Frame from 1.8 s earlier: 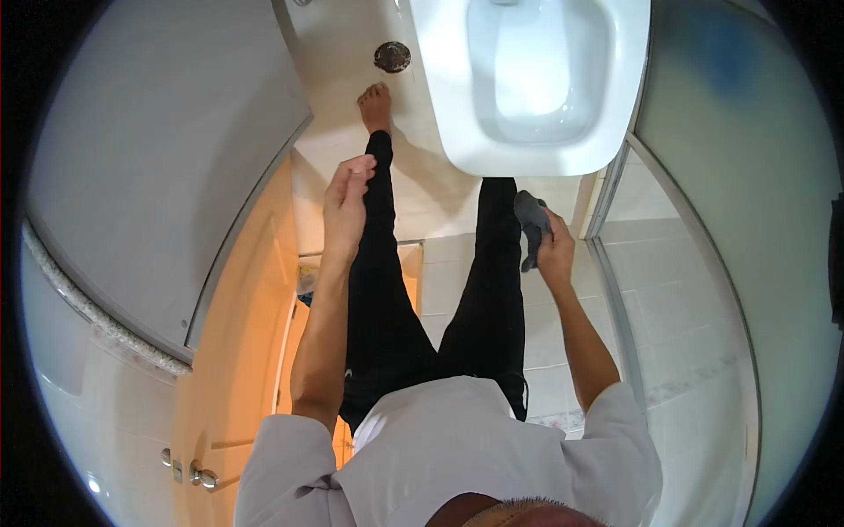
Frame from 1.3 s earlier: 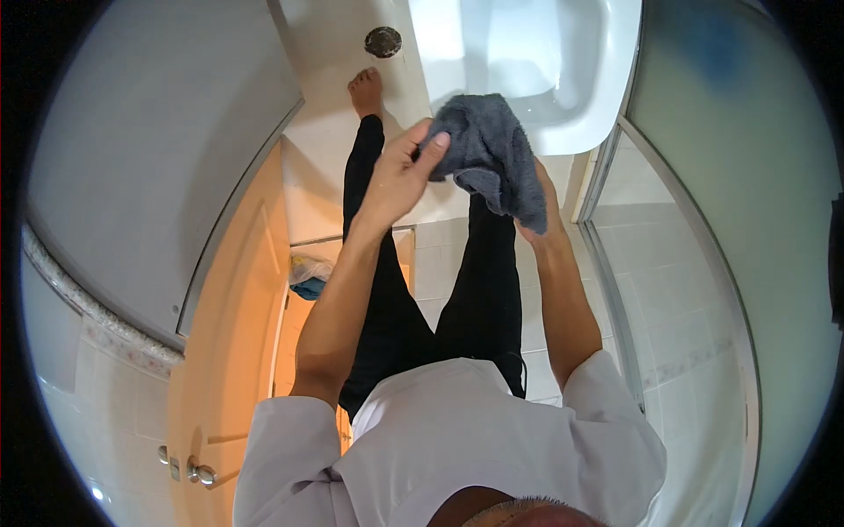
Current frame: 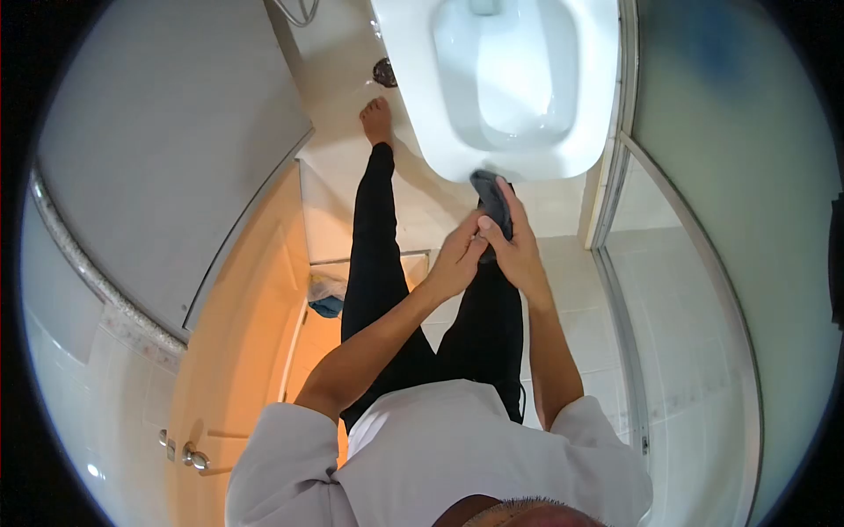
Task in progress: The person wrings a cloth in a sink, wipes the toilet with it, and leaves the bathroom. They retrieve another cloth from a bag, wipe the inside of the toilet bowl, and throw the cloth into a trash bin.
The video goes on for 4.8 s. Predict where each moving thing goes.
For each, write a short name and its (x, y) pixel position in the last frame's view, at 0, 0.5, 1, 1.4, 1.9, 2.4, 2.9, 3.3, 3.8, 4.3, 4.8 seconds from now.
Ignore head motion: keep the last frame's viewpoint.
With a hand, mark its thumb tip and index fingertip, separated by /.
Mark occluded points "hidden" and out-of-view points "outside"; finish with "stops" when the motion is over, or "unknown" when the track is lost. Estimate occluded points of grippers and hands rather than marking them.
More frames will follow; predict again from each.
dark grey cloth: (492, 204) (584, 205) (598, 218) (595, 223) (616, 228) (545, 452) (304, 454) (304, 437) (328, 442) (358, 390) (374, 401)
left hand: (488, 231)/(492, 208) (476, 98)/(481, 87) unknown
right hand: (497, 205)/(499, 184) (610, 189)/(582, 167) (633, 218)/(616, 188) (630, 220)/(610, 200) (645, 246)/(628, 209) (583, 463)/(550, 436) (302, 463)/(280, 451) (297, 446)/(286, 439) (313, 446)/(316, 443) (352, 394)/(346, 388) (374, 403)/(370, 402)

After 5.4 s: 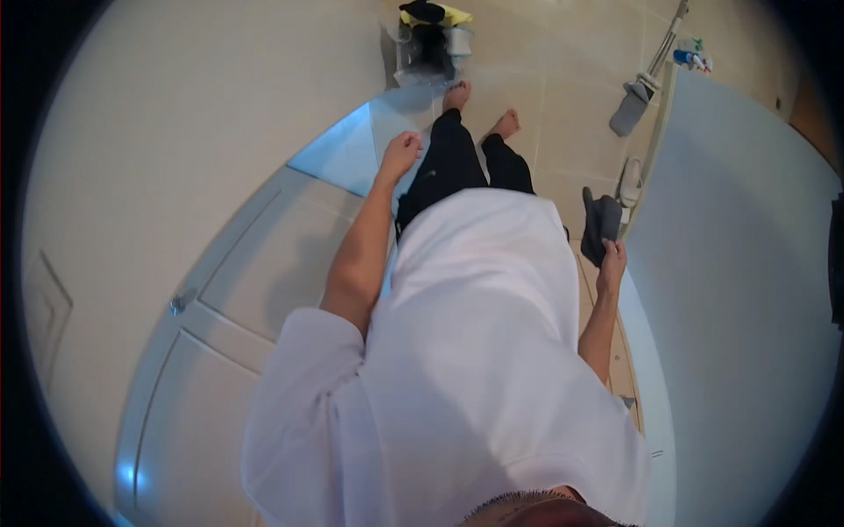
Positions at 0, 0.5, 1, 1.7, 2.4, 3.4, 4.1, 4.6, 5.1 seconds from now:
dark grey cloth: (600, 225) (551, 207) (494, 171) (286, 272) (177, 287) (164, 141) (172, 96) (184, 112) (168, 67)
left hand: (419, 133)/(422, 136) (413, 130)/(417, 132) (444, 135)/(437, 113) (301, 240)/(319, 211) (178, 318)/(170, 299) (165, 139)/(165, 141) (177, 95)/(171, 94) (183, 107)/(185, 115) (170, 60)/(166, 64)
right hand: (602, 235)/(604, 241) (576, 221)/(568, 234) (523, 178)/(505, 180) (256, 320)/(260, 311) (169, 257)/(177, 252) (181, 105)/(192, 90) (194, 51)/(202, 47) (196, 41)/(205, 39) (195, 40)/(202, 38)

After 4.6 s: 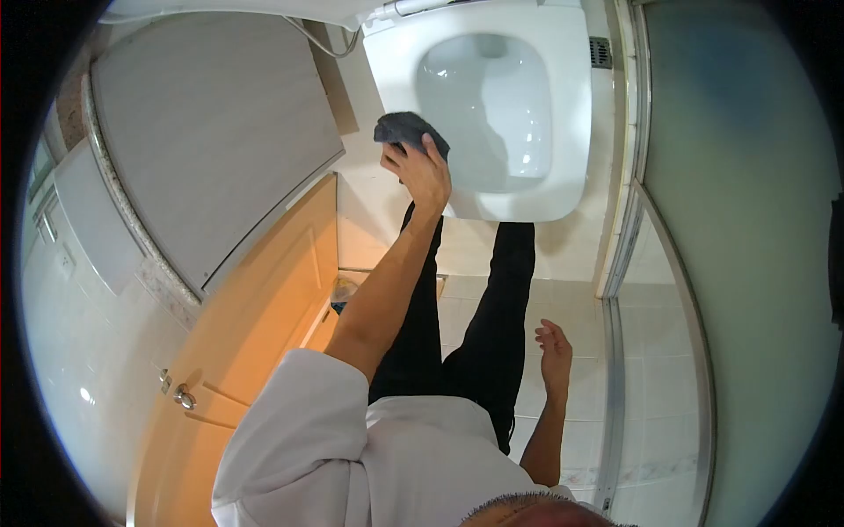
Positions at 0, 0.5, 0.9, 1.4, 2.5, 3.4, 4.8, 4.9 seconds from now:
dark grey cloth: (410, 133) (582, 75) (568, 74) (424, 168) (516, 187) (505, 117) (444, 118) (433, 90)
left hand: (424, 133)/(401, 127) (598, 102)/(599, 74) (577, 100)/(591, 75) (438, 185)/(436, 159) (375, 220)/(384, 192) (396, 232)/(406, 225) (460, 131)/(464, 118) (457, 105)/(458, 88)
right hand: (545, 326)/(541, 319) (553, 318)/(550, 309) (570, 321)/(565, 314) (570, 326)/(565, 319) (499, 168)/(506, 165) (501, 116)/(510, 105) (507, 276)/(507, 266) (486, 288)/(488, 281)

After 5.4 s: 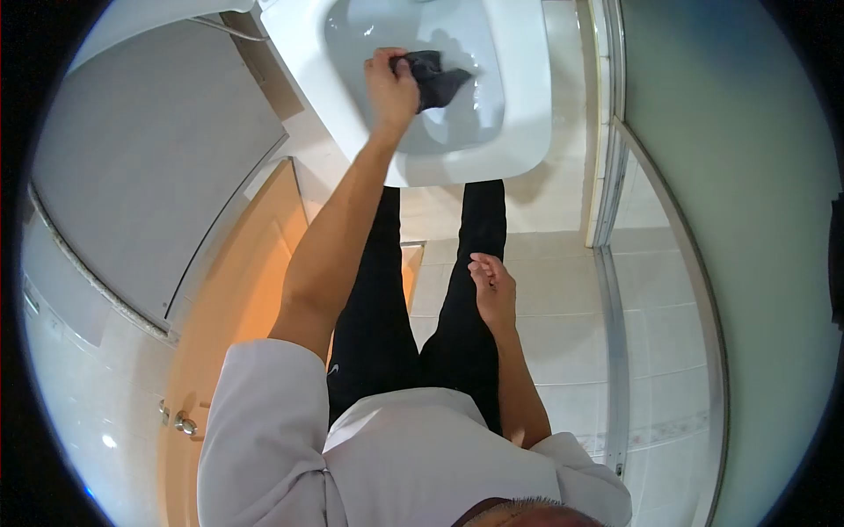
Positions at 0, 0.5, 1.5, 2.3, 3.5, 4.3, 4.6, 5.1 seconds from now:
dark grey cloth: (431, 80) (485, 94) (348, 286) (108, 404) (291, 355) (381, 383) (413, 420) (430, 431)
left hand: (401, 57)/(402, 50) (467, 72)/(467, 50) (358, 337)/(312, 273) (104, 398)/(88, 380) outside outside outside (374, 513)/(372, 526)
right hand: (475, 262)/(475, 253) (500, 228)/(491, 216) (376, 254)/(372, 238) (101, 420)/(79, 385) (286, 360)/(286, 349) (382, 388)/(383, 380) (412, 423)/(413, 418) (426, 433)/(429, 429)

